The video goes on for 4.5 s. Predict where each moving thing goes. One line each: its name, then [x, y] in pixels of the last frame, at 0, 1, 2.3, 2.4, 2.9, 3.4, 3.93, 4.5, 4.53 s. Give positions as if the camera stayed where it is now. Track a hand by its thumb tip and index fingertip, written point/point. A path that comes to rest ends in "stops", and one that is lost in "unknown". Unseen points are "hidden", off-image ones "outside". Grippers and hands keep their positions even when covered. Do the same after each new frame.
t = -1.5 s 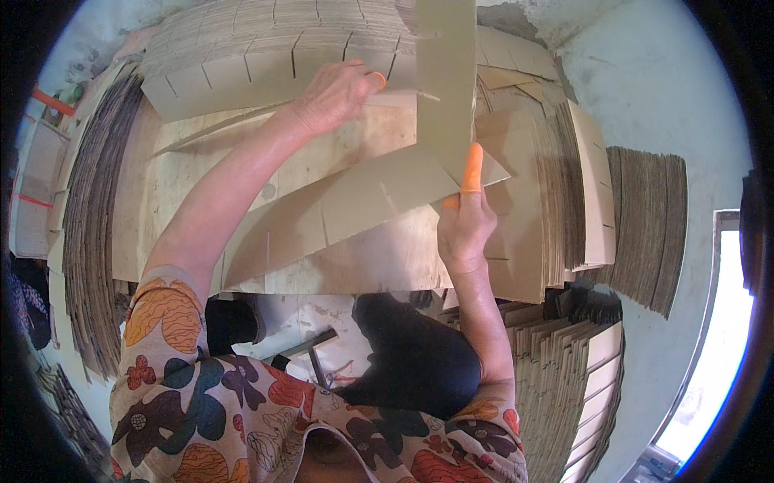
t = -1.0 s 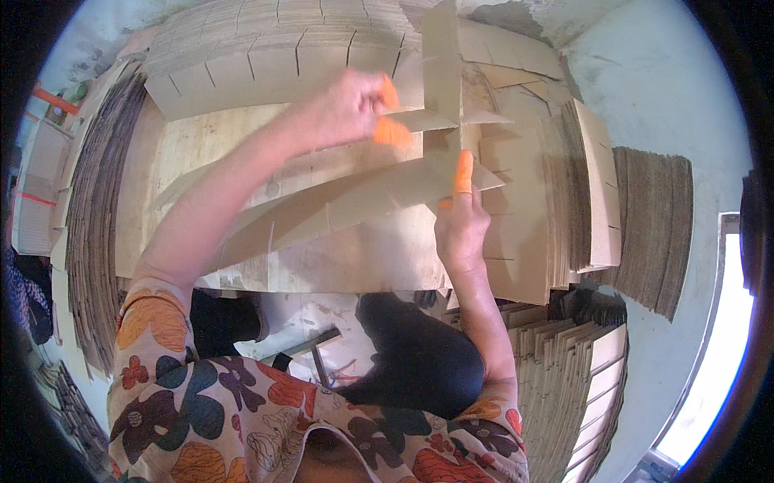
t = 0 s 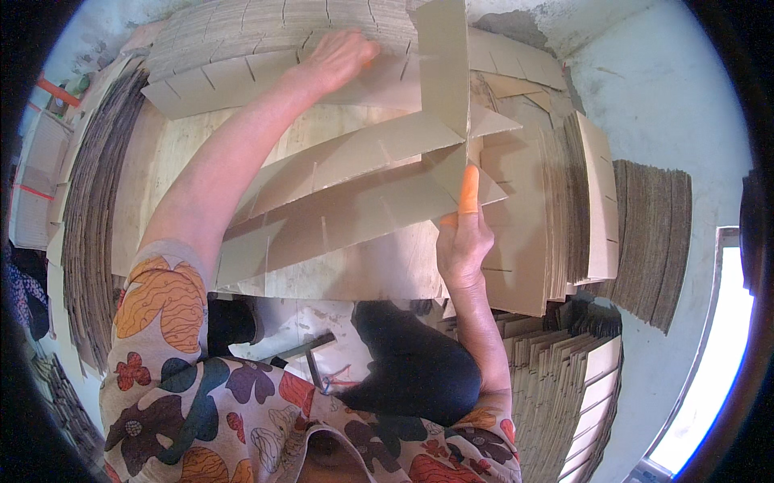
long slotted cardboard strip: [345, 214] [345, 227] [317, 308] [315, 311] [312, 298] [313, 290] [286, 299] stops
long slotted cardboard strip: [351, 153] [346, 163] [267, 229] stops
long slotted cardboard strip: [284, 80] [304, 95] [221, 323] [221, 323] [221, 323] [221, 323] [248, 195] [266, 163] [272, 165]
short slotted cardboard strip: [445, 103] [442, 121] [445, 239] stops
short slotted cardboard strip: hidden hidden [603, 192] [650, 198] [424, 203] [420, 195] [415, 189] [387, 201] [392, 204]
left hand: [355, 61]/[364, 54] [390, 69]/[392, 67] [282, 286]/[275, 247] [288, 288]/[283, 252] [309, 275]/[310, 262] [313, 270]/[312, 255] [285, 152]/[288, 152] [287, 142]/[281, 137] [292, 145]/[286, 133]
right hand: [448, 218]/[470, 173] [458, 220]/[469, 168] [587, 251]/[600, 253] [615, 248]/[631, 244] [477, 262]/[502, 206] [463, 249]/[482, 198] [452, 253]/[471, 207] [414, 231]/[411, 185] [417, 233]/[414, 186]

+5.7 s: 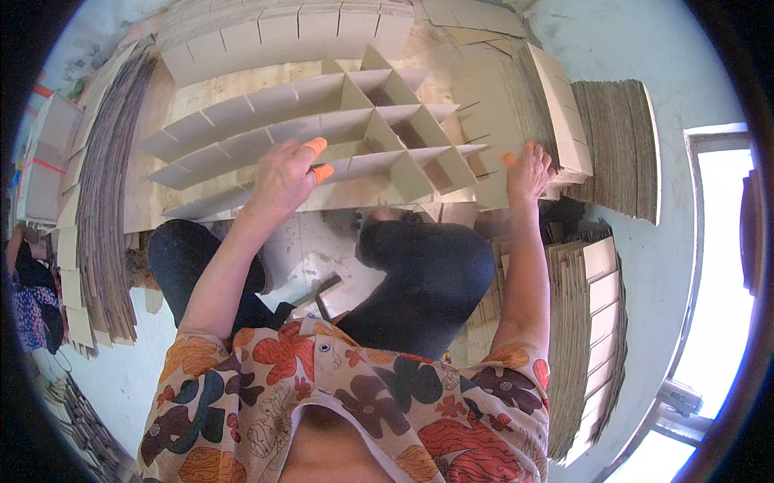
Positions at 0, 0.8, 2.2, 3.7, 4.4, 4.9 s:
long slotted cardboard strip: [333, 170] [308, 180] [301, 180] [314, 176] stops
short slotted cardboard strip: [556, 109] [516, 68] [333, 116] [327, 108] [328, 119] [333, 130]
left hand: [325, 170]/[321, 144] [307, 176]/[302, 153] [316, 174]/[317, 167] [274, 85]/[283, 83] [276, 84]/[286, 75] [257, 124]/[253, 92]
right hand: [507, 157]/[530, 147] [547, 105]/[549, 112] [365, 129]/[365, 113] [373, 148]/[362, 130] [360, 142]/[358, 136] [509, 177]/[535, 161]

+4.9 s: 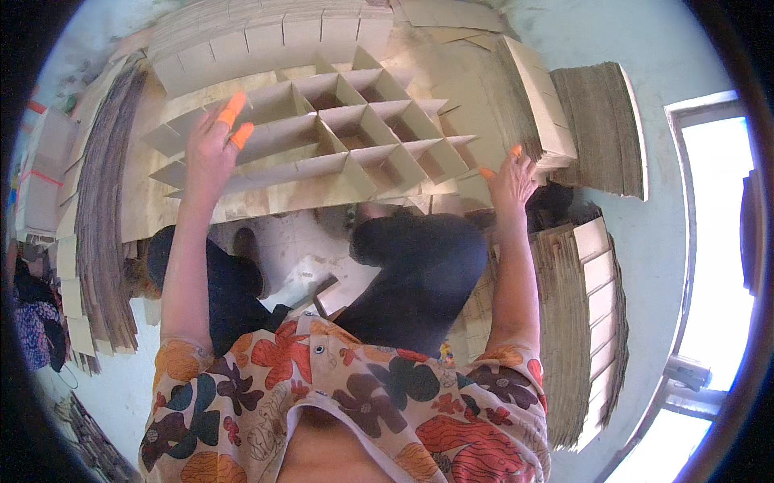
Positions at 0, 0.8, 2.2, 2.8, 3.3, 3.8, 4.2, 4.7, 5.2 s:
long slotted cardboard strip: [324, 167] [293, 174] [281, 175] [284, 171] [286, 170] [277, 172] [271, 177] [247, 186] [252, 176]
short slotted cardboard strip: hidden [524, 95] [196, 161] [231, 155] [229, 172] stops
short slotted cardboard strip: hidden hidden [350, 112] [350, 112] [371, 118] [374, 92] [335, 69] [219, 129] [215, 147]
left hand: [246, 127]/[241, 97] [244, 168]/[238, 148] [265, 174]/[263, 177] [269, 167]/[272, 165] [270, 168]/[272, 159] [266, 177]/[256, 150] [228, 191]/[221, 173] [232, 184]/[230, 177] [237, 177]/[235, 171]
right hand: [493, 165]/[518, 147] [534, 132]/[545, 145] [324, 136]/[316, 88] [305, 166]/[305, 147] [399, 134]/[416, 118] [416, 96]/[421, 105] [374, 80]/[395, 37] [255, 124]/[249, 88] [246, 143]/[246, 125]

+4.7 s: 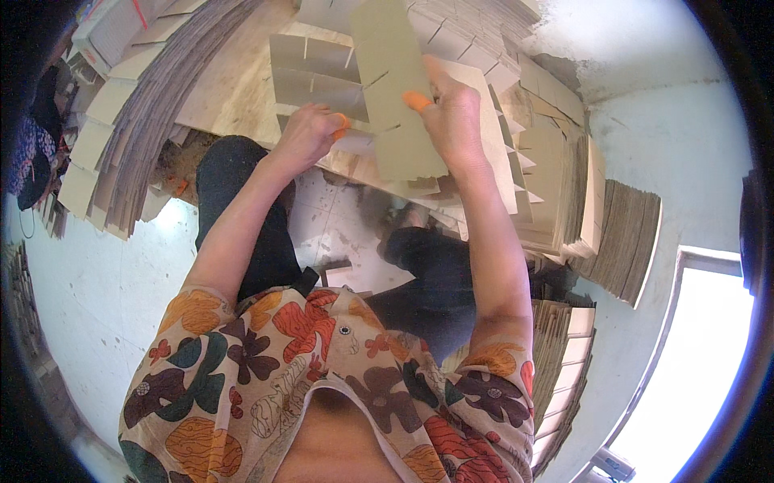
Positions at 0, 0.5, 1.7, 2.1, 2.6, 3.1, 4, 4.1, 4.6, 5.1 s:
long slotted cardboard strip: [360, 142] [365, 138] [395, 150] [394, 150] [331, 139] [322, 138] [380, 148] [401, 147] [417, 153] [288, 17]
long slotted cardboard strip: [345, 94] [345, 94] [345, 94] [345, 94] [345, 94] [345, 94] [345, 94] [345, 94] [406, 144] [263, 20]
long slotted cardboard strip: [336, 60] [336, 60] [336, 60] [336, 60] [336, 60] [336, 60] [336, 60] [393, 70] [417, 134] [279, 20]
short slotted cardboard strip: [508, 151] [508, 151] [508, 151] [508, 151] [508, 151] [508, 151] [508, 151] [508, 151] [514, 197] hidden
short slotted cardboard strip: [482, 147] [482, 147] [482, 147] [482, 147] [482, 147] [482, 147] [482, 147] [482, 147] [482, 183] hidden
short slotted cardboard strip: [397, 85] [370, 94] [376, 123] [376, 123] [376, 123] [376, 123] [376, 123] [376, 123] hidden hidden
short slotted cardboard strip: [486, 133] [486, 133] [476, 141] [503, 130] [370, 80] [345, 78] [323, 102] [323, 102] hidden hidden
left hand: [339, 133]/[343, 125] [344, 129]/[347, 122] [344, 134]/[346, 124] [339, 135]/[340, 116] [308, 132]/[311, 110] [310, 128]/[313, 118] [314, 133]/[320, 104] [320, 138]/[333, 95] [346, 108]/[367, 98] [213, 48]/[218, 24]
right hand: [411, 100]/[423, 68] [382, 106]/[389, 93] [488, 143]/[512, 132] [524, 153]/[533, 149] [400, 95]/[411, 68] [368, 85]/[376, 55] [356, 91]/[366, 89] [403, 71]/[421, 68] [410, 143]/[418, 124] [547, 217]/[563, 219]

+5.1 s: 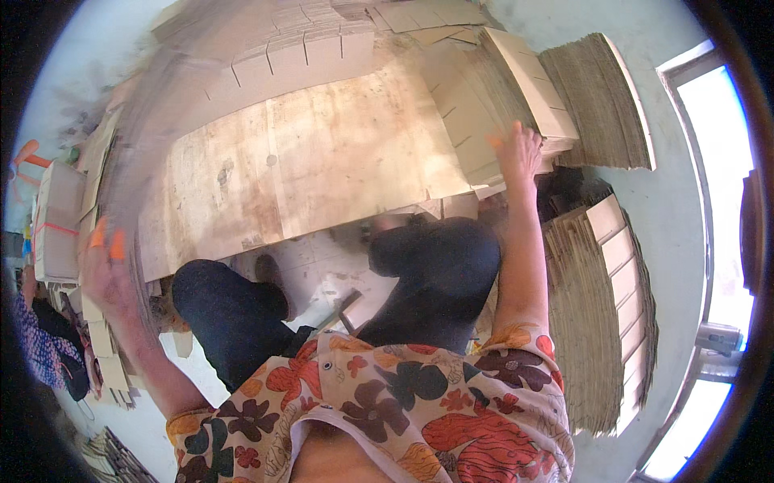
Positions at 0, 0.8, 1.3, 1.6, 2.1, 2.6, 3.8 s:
short slotted cardboard strip: [530, 87] [531, 81] [550, 76] [576, 90] [691, 161] [713, 169] [695, 168]
left hand: [109, 242]/[98, 226] [88, 284]/[80, 280] [96, 273]/[85, 271] [101, 271]/[89, 270] [125, 224]/[111, 208] [199, 176]/[192, 149] [217, 214]/[212, 197]
right hand: [498, 137]/[515, 127] [510, 127]/[517, 140] [571, 139]/[573, 139] [594, 161]/[598, 153] [675, 222]/[679, 220] [715, 244]/[718, 240] [616, 151]/[621, 145]

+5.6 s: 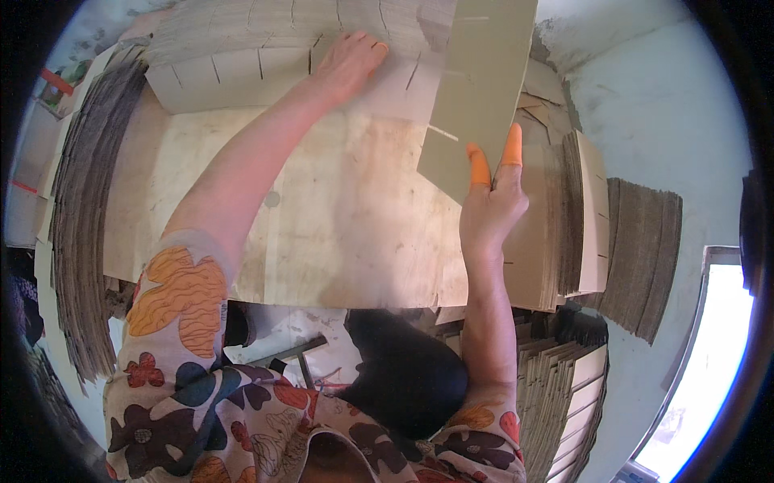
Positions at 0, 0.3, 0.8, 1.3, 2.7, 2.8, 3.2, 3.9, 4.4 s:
short slotted cardboard strip: [478, 85] [481, 83] [487, 90] [477, 88] [458, 93] [456, 100] [455, 104] [443, 112] [467, 148]
long slotted cardboard strip: [284, 78] [293, 87] [297, 83] [316, 113] [357, 187] [358, 188] [352, 196] [350, 205] [363, 246]
long slotted cardboard strip: hidden hidden hidden [300, 75] [309, 97] [324, 111] [356, 138] [361, 143] [370, 176]
long slotted cardboard strip: hidden hidden hidden hidden [299, 71] [299, 71] [299, 71] [314, 80] [345, 110]
left hand: [371, 70]/[378, 55] [374, 76]/[384, 71] [388, 78]/[393, 70] [389, 116]/[394, 111] [400, 101]/[408, 98] [410, 122]/[416, 115] [379, 68]/[380, 42] [395, 60]/[395, 53] [404, 92]/[400, 87]
right hand: [481, 155]/[520, 129] [482, 147]/[523, 122] [486, 153]/[530, 129] [470, 153]/[512, 124] [445, 192]/[480, 146] [445, 194]/[477, 149] [447, 206]/[474, 160] [443, 208]/[469, 162] [478, 255]/[490, 205]

